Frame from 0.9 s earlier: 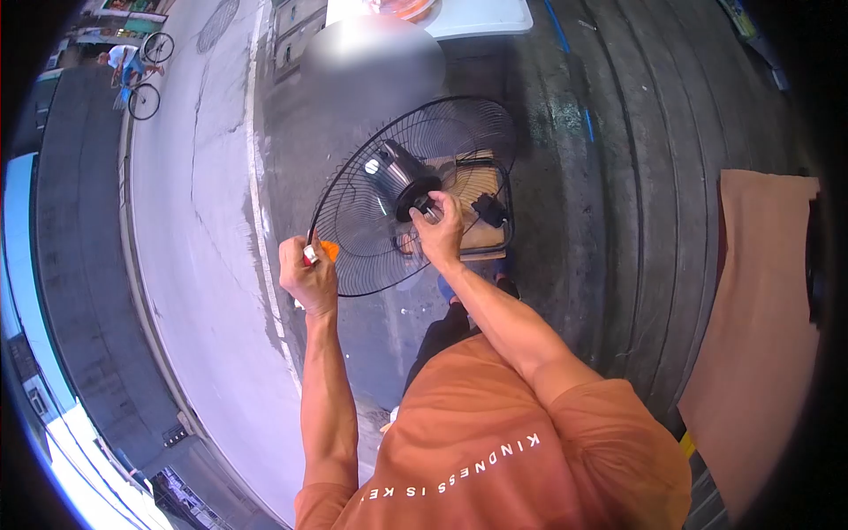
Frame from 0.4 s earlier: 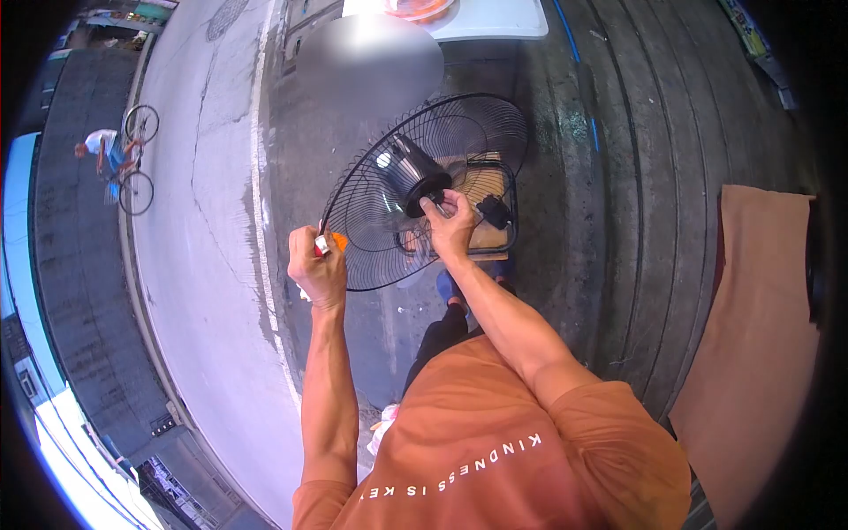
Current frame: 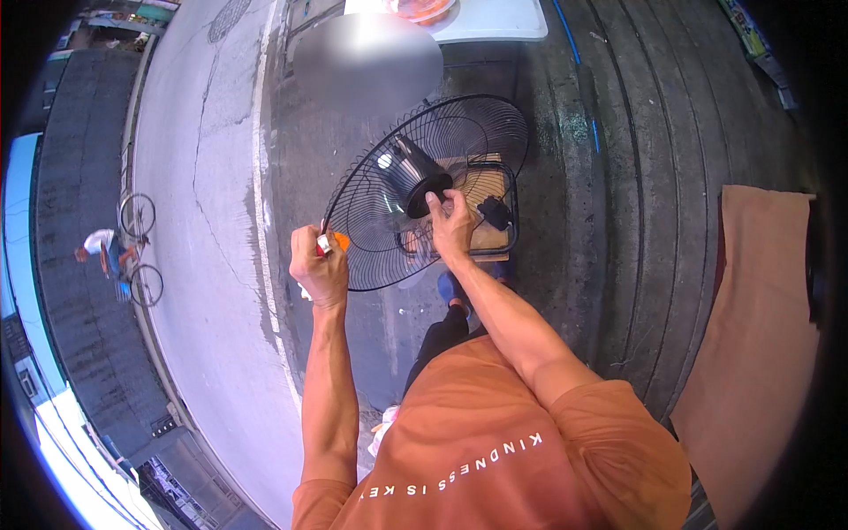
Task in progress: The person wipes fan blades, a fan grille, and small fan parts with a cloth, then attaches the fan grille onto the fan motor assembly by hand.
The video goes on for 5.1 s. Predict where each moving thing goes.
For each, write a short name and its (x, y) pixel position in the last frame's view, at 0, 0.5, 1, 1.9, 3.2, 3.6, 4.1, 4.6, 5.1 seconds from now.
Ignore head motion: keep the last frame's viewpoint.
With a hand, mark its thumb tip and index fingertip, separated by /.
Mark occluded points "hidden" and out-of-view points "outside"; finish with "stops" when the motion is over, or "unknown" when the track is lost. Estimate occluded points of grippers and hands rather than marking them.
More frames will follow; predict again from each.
right hand: (429, 196)/(444, 195) (447, 192)/(450, 194) (440, 219)/(446, 194) (423, 209)/(437, 201) (444, 189)/(434, 202) (432, 195)/(440, 194) (429, 194)/(442, 193) (437, 189)/(434, 194) (433, 188)/(433, 194)

